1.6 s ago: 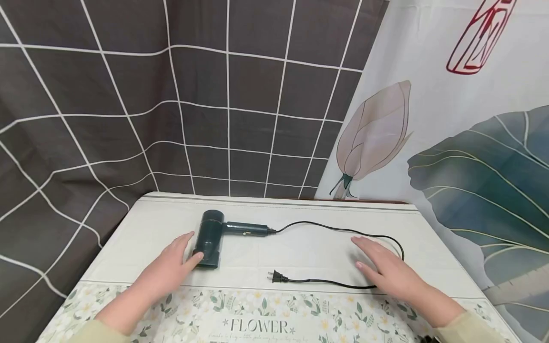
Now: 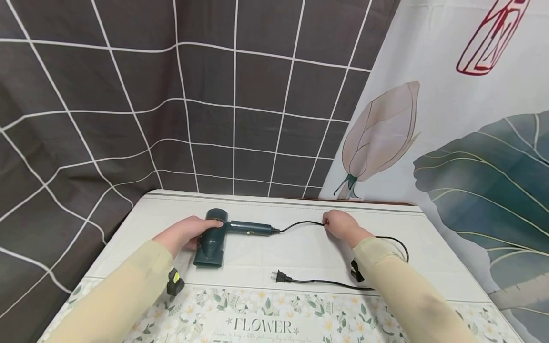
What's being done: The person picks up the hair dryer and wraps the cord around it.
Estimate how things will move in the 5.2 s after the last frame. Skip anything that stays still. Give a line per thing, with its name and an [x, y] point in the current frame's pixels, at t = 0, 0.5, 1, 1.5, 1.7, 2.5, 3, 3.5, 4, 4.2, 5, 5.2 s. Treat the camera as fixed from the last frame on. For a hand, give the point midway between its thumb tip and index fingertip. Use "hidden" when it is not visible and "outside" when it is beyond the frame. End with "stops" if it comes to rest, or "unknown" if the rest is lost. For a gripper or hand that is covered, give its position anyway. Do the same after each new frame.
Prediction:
dark green corded hair dryer: [220, 230] [218, 228] [217, 233] [218, 239] [219, 239] [234, 246] [240, 250] [243, 251] [245, 245] [243, 242] stops
left hand: [214, 227] [213, 225] [212, 229] [211, 233] [212, 232] [227, 237] [235, 240] [238, 241] [238, 238] [235, 235] stops
right hand: [329, 228] [333, 221] [345, 223] [344, 240] [341, 244] [308, 241] [304, 239] [302, 241] [303, 240] [298, 245] [297, 256] [297, 255]

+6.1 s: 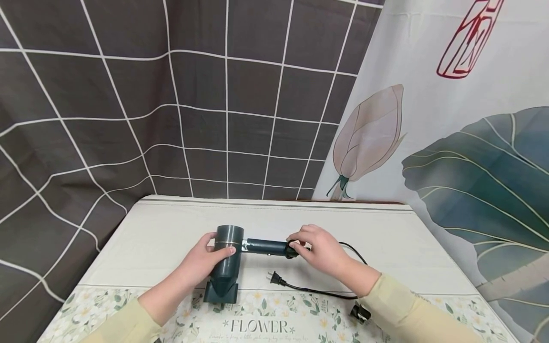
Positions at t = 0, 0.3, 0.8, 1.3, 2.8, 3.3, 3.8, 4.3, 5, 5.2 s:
left hand: [229, 241] [229, 242] [230, 243] [231, 245] [233, 242] [226, 239] [228, 239] [231, 246] [233, 253] [233, 252]
right hand: [292, 244] [291, 243] [289, 244] [292, 240] [292, 251] [292, 259] [295, 254] [296, 243] stops

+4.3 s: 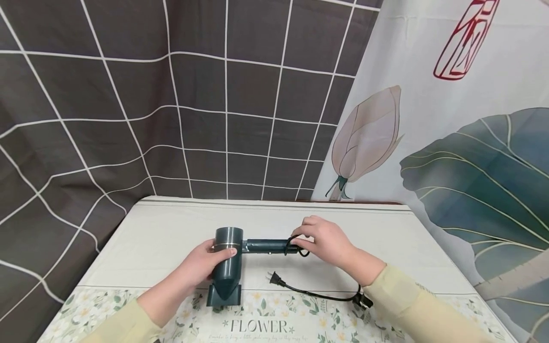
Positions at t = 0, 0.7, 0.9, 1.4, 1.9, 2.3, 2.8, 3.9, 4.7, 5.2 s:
dark green corded hair dryer: [235, 252] [235, 258] [235, 258] [234, 255] [236, 251] [240, 247] [238, 241] [233, 242] [238, 253] [240, 259]
right hand: [295, 243] [299, 242] [299, 240] [294, 239] [292, 243] [289, 248] [286, 254] [290, 249] [294, 241] [302, 226]

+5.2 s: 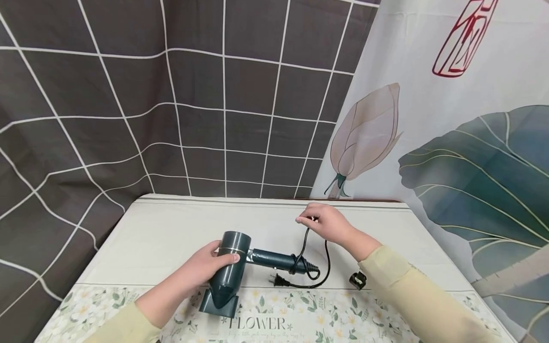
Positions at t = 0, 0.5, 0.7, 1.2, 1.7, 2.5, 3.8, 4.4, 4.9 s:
dark green corded hair dryer: [238, 257] [235, 260] [233, 259] [237, 258] [239, 257] [238, 240] [236, 230] stops
left hand: [237, 251] [231, 253] [230, 252] [234, 251] [238, 253] [232, 235] [226, 227] [224, 226] [228, 228]
right hand: [300, 224] [302, 237] [300, 236] [292, 228] [288, 230] [288, 233] [288, 228] [284, 223] [285, 225]

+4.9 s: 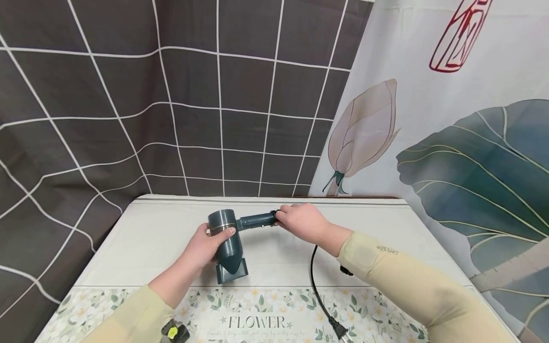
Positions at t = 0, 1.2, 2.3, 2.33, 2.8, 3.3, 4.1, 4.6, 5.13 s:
dark green corded hair dryer: [232, 231] [230, 241] [236, 245] [236, 245] [240, 244] [240, 237] [233, 233] [234, 236] [236, 242]
left hand: [225, 228] [226, 235] [234, 239] [234, 239] [237, 236] [233, 231] [227, 230] [227, 233] [231, 236]
right hand: [283, 224] [290, 222] [289, 202] [289, 202] [286, 213] [289, 232] [282, 252] [283, 239] [283, 232]

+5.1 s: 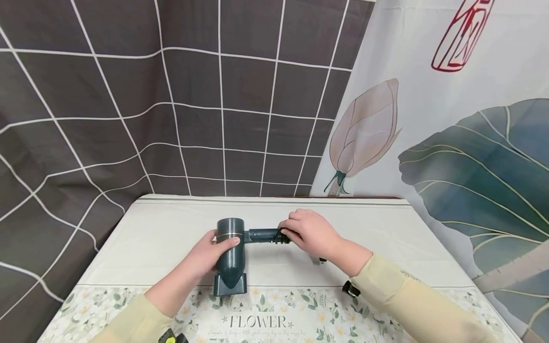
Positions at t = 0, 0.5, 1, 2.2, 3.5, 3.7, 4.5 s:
dark green corded hair dryer: [238, 241] [237, 246] [236, 247] [246, 238] [240, 230] [242, 232] [244, 246]
left hand: [232, 236] [236, 241] [234, 243] [241, 231] [233, 227] [235, 229] [244, 241]

